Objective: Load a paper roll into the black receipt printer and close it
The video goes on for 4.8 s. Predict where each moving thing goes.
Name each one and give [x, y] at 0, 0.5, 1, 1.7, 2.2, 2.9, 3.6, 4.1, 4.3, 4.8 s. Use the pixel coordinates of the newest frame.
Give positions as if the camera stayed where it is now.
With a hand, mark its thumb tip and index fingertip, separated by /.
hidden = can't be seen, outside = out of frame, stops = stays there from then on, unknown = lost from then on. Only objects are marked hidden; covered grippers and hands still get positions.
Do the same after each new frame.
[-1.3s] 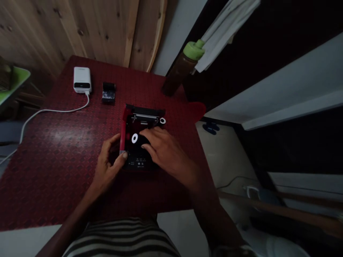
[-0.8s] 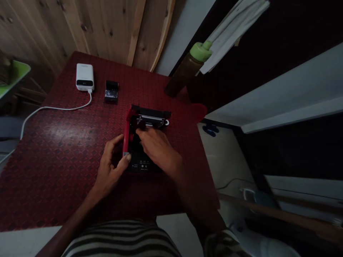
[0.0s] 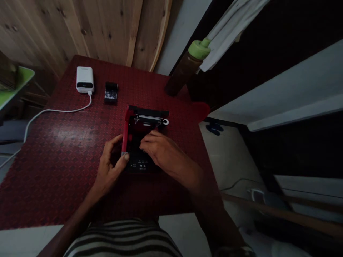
black-wrapped paper roll with white end: [140, 141] [142, 142] [142, 143] hidden hidden hidden [142, 142] [140, 140] [141, 140] [187, 152]
left hand: [128, 152]/[123, 136] [125, 150]/[123, 136] [129, 109]/[132, 114] [131, 144]/[126, 125] [126, 150]/[122, 135] [126, 150]/[122, 135] [127, 149]/[124, 135] [128, 156]/[123, 137] stops
right hand: [143, 148]/[140, 156] [149, 146]/[142, 153] [152, 154]/[142, 155] [152, 159]/[144, 160] [163, 170]/[168, 155] [147, 171]/[156, 154] [146, 175]/[152, 159] [141, 140]/[132, 141] [139, 142]/[133, 143] [180, 153]/[182, 144]

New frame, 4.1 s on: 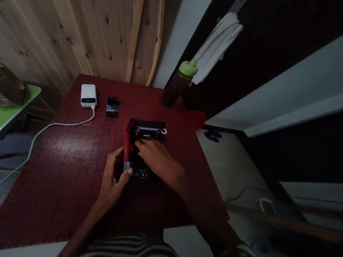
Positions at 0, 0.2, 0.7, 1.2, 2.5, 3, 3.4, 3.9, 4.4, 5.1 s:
black-wrapped paper roll with white end: [140, 150] [141, 150] [185, 160] [164, 164] hidden hidden hidden hidden hidden [166, 163]
black-wrapped paper roll with white end: [163, 133] [163, 133] [163, 133] [163, 133] [146, 151] [140, 148] [141, 148] [142, 150] [143, 152] hidden
left hand: [130, 166]/[124, 148] [129, 166]/[124, 148] [129, 165]/[124, 148] [130, 164]/[124, 147] [130, 165]/[125, 148] [130, 166]/[124, 148] [130, 166]/[124, 148] [130, 165]/[124, 148] [129, 136]/[123, 122] [134, 153]/[126, 140]
right hand: [141, 150]/[133, 151] [139, 152]/[134, 153] [179, 161]/[180, 153] [167, 173]/[162, 158] [150, 157]/[145, 153] [145, 151]/[139, 151] [142, 149]/[138, 148] [142, 159]/[136, 164] [152, 166]/[141, 163] [155, 172]/[145, 163]

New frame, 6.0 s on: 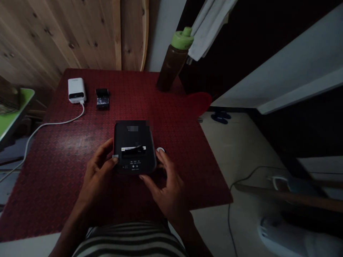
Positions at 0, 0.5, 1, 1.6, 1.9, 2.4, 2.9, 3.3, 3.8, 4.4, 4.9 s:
black and red receipt printer: [135, 148] [135, 148] [134, 144] [132, 140] [134, 142] [135, 144] [133, 145] [133, 144] [134, 143] stops
black-wrapped paper roll with white end: [160, 152] [160, 152] [160, 152] [160, 152] [160, 152] [160, 152] [160, 152] [160, 152] [173, 145] [132, 141] [133, 141]
black-wrapped paper roll with white end: hidden hidden [132, 144] [133, 141] [132, 140] [149, 134] [157, 118] stops
right hand: [142, 172]/[158, 149] [143, 172]/[162, 149] [143, 173]/[156, 153] [133, 141]/[123, 142] [134, 142]/[125, 141] [150, 138]/[147, 128] [151, 121]/[153, 117] [169, 150]/[166, 143] [167, 150]/[166, 141] [138, 143]/[130, 143] [134, 143]/[124, 143]

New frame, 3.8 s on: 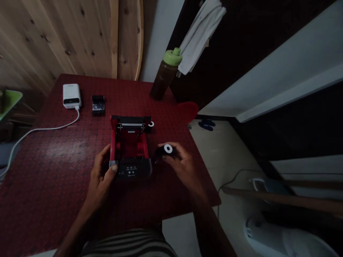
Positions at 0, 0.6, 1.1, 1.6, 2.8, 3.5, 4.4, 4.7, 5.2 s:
black-wrapped paper roll with white end: [167, 151] [128, 147] [129, 147] [128, 147] hidden hidden [129, 150] [129, 148] [128, 146]
left hand: [114, 162]/[110, 146] [116, 163]/[111, 145] [116, 163]/[112, 146] [112, 159]/[109, 144] [117, 153]/[112, 138] [114, 159]/[111, 144] [112, 159]/[110, 145] [115, 166]/[111, 146] [117, 166]/[110, 147]
right hand: [162, 155]/[161, 146] [134, 148]/[126, 149] [131, 149]/[121, 149] [129, 151]/[127, 158] [134, 167]/[127, 161] [136, 177]/[143, 160] [147, 172]/[150, 154] [130, 149]/[121, 150] [126, 151]/[123, 149]

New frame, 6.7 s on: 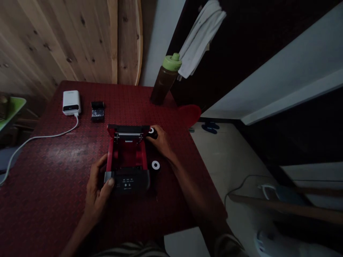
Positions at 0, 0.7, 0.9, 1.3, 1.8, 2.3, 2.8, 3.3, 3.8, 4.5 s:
black-wrapped paper roll with white end: [152, 132] [134, 161] [126, 157] [129, 156] [125, 159] [126, 158] hidden hidden hidden [128, 160]
left hand: [111, 175]/[108, 155] [113, 178]/[108, 156] [113, 177]/[108, 156] [114, 178]/[108, 157] [113, 176]/[108, 156] [100, 140]/[101, 124] [113, 161]/[105, 144] [116, 161]/[111, 146] [111, 170]/[109, 154] [110, 169]/[106, 153]
right hand: [145, 137]/[146, 131] [136, 165]/[132, 157] [131, 162]/[124, 158] [129, 157]/[123, 155] [129, 167]/[121, 173] [136, 165]/[127, 167] [136, 177]/[129, 176] [132, 177]/[126, 175] [137, 194]/[150, 170] [140, 190]/[151, 169]

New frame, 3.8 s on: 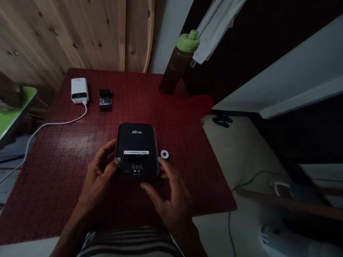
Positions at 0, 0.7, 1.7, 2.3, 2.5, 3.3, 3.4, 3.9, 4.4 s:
black and red receipt printer: [137, 151] [139, 149] [137, 144] [137, 148] [136, 147] [137, 146] stops
black-wrapped paper roll with white end: [164, 156] [164, 156] [164, 156] [164, 156] [164, 156] [172, 153] [179, 153] [133, 144] [134, 145]
black-wrapped paper roll with white end: hidden [137, 147] [136, 143] [171, 120] [164, 123] stops
right hand: [146, 181]/[161, 158] [149, 176]/[161, 157] [131, 147]/[130, 143] [167, 122]/[169, 119] [159, 126]/[162, 122] [169, 156]/[166, 149] [175, 155]/[171, 145] [142, 146]/[131, 148] [141, 145]/[126, 146]

